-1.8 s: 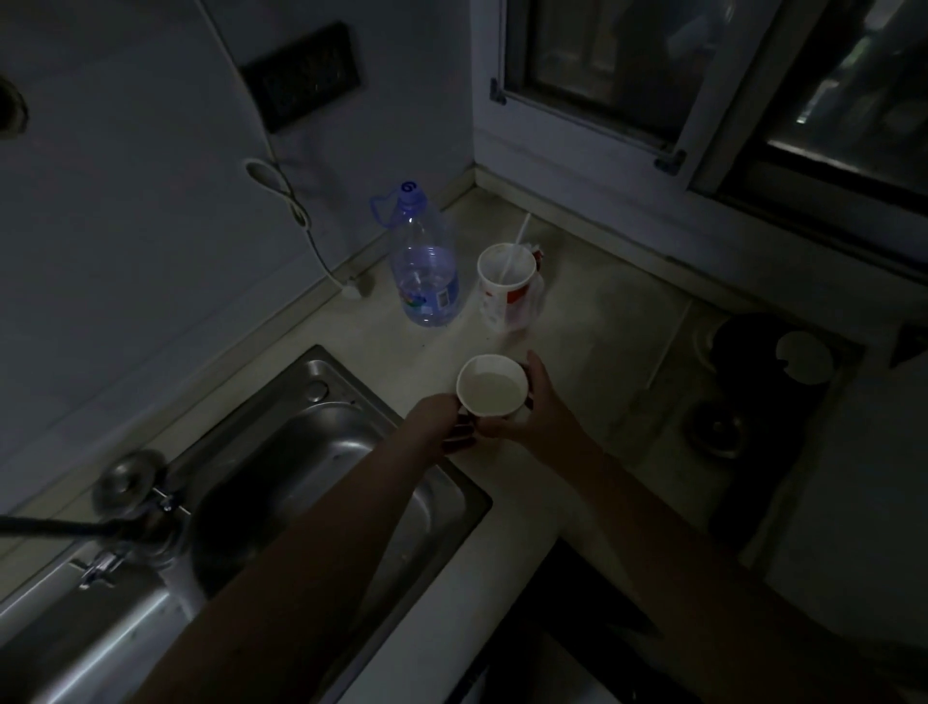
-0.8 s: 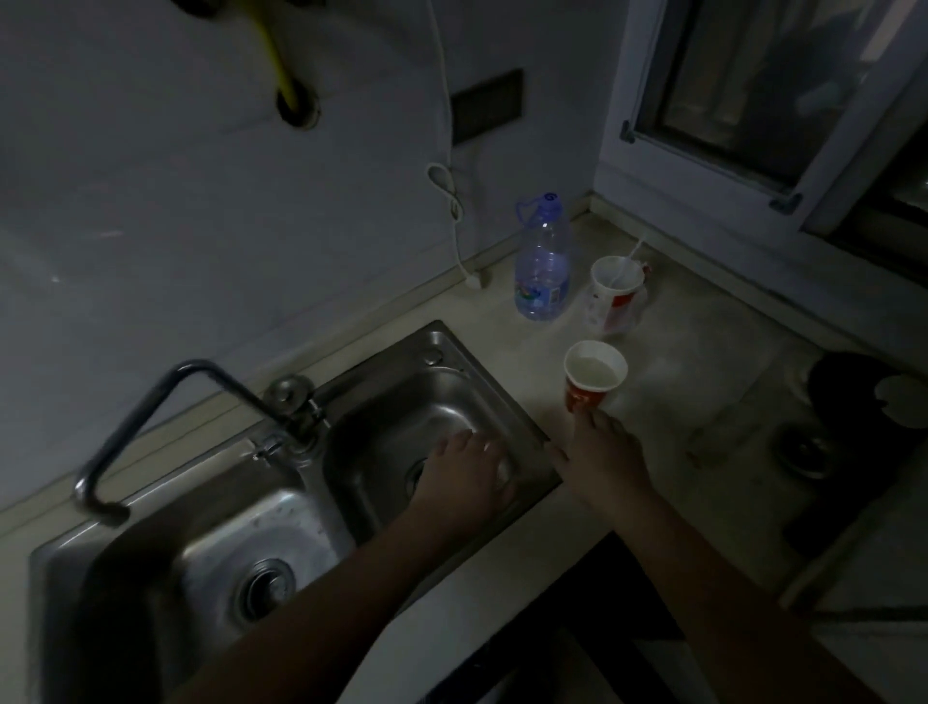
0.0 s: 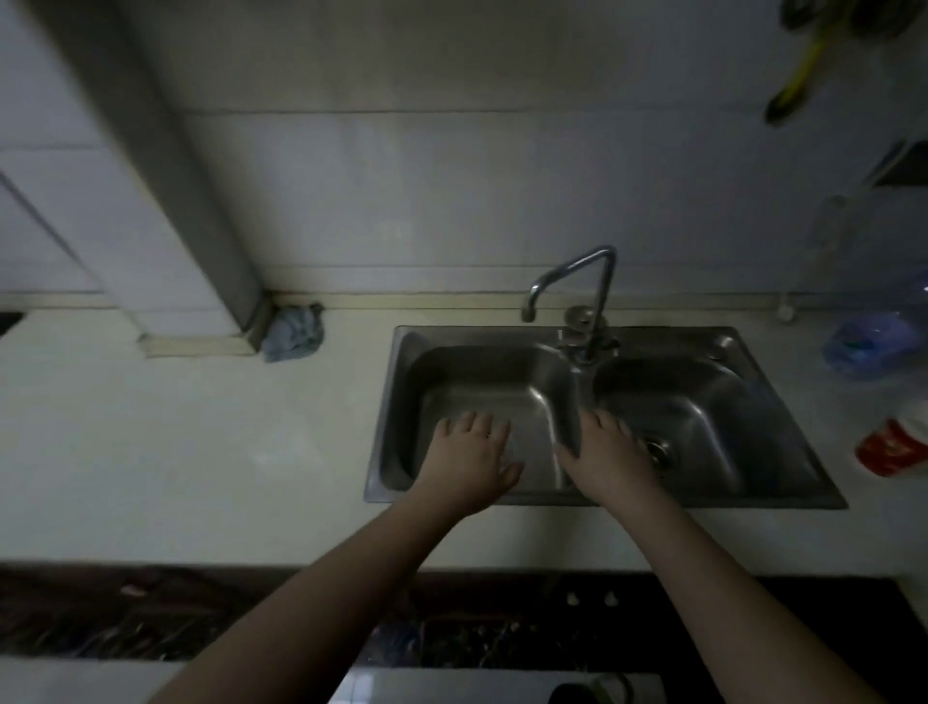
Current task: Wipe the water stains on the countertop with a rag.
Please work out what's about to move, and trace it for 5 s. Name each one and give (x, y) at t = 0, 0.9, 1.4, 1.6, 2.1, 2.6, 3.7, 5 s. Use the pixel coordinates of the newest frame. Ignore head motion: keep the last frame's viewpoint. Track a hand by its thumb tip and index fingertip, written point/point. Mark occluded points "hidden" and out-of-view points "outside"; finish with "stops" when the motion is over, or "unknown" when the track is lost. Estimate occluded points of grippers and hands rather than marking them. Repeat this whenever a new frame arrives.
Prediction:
blue-grey rag: (293, 332) (293, 332) (293, 332) (293, 332) (286, 331) (301, 342) (147, 425) (328, 414)
left hand: (520, 458)/(506, 417) (272, 415)/(258, 384) (224, 376)/(216, 348) (213, 359)/(209, 333) (190, 347)/(195, 324) (186, 370)/(193, 346) (53, 449)/(73, 426) (280, 426)/(292, 412)
right hand: (554, 437)/(577, 405) (312, 382)/(322, 351) (277, 357)/(287, 334) (263, 351)/(275, 332) (259, 330)/(269, 309) (269, 345)/(278, 330) (91, 434)/(91, 430) (301, 427)/(302, 402)

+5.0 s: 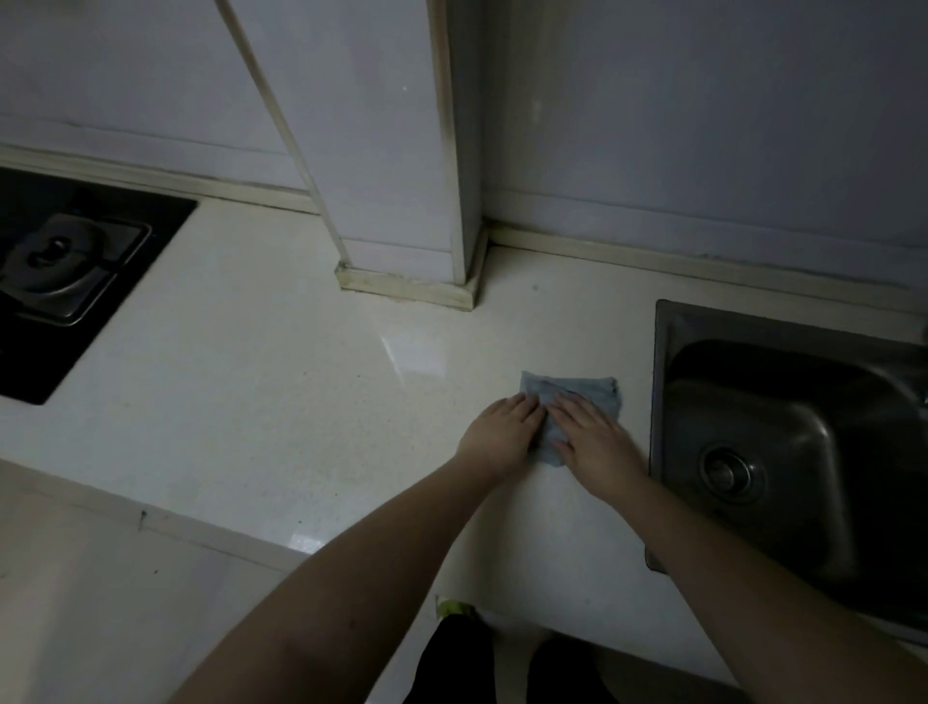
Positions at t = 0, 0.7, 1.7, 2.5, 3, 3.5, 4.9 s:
blue-grey rag: (566, 409) (420, 357) (367, 447) (630, 427) (651, 425) (618, 378) (621, 398)
left hand: (536, 435)/(536, 408) (374, 373)/(390, 355) (347, 522)/(357, 513) (603, 480)/(614, 451) (647, 487)/(657, 458) (601, 419)/(606, 409) (578, 437)/(578, 436)
right hand: (552, 435)/(549, 397) (423, 361)/(421, 331) (360, 498)/(342, 458) (620, 465)/(616, 432) (663, 468)/(656, 431) (622, 398)/(619, 364) (591, 428)/(614, 389)

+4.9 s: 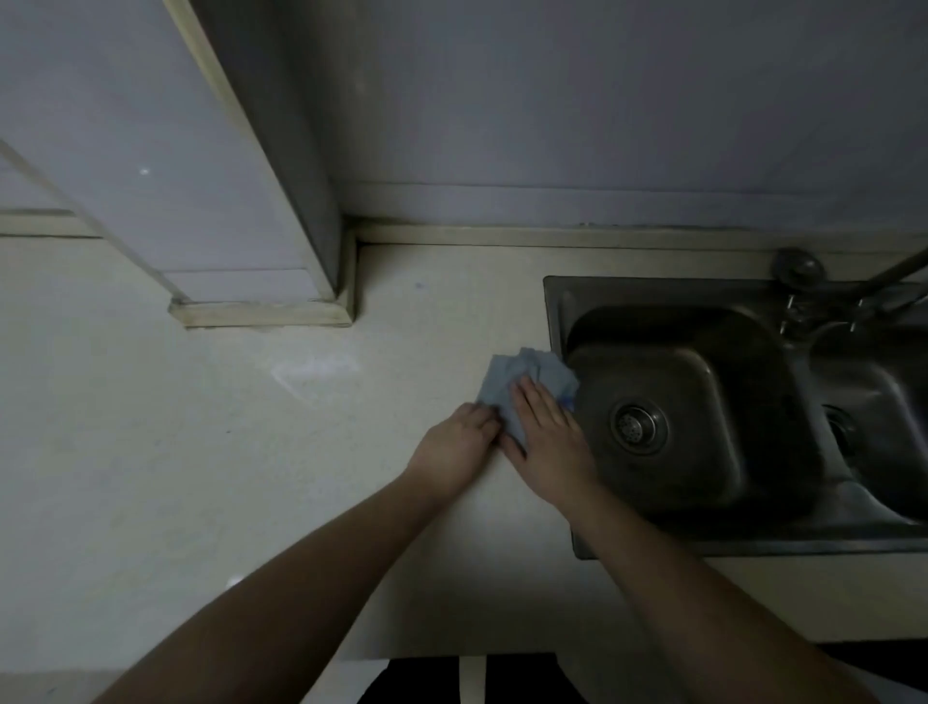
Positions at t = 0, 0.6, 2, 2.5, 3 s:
blue-grey rag: (525, 392) (456, 453) (563, 412) (558, 418) (439, 342)
left hand: (489, 446)/(490, 440) (441, 527)/(439, 524) (563, 467)/(570, 445) (527, 452)/(525, 444) (399, 392)/(398, 386)
right hand: (501, 432)/(517, 384) (442, 519)/(438, 472) (572, 453)/(560, 419) (554, 453)/(562, 414) (429, 377)/(426, 338)

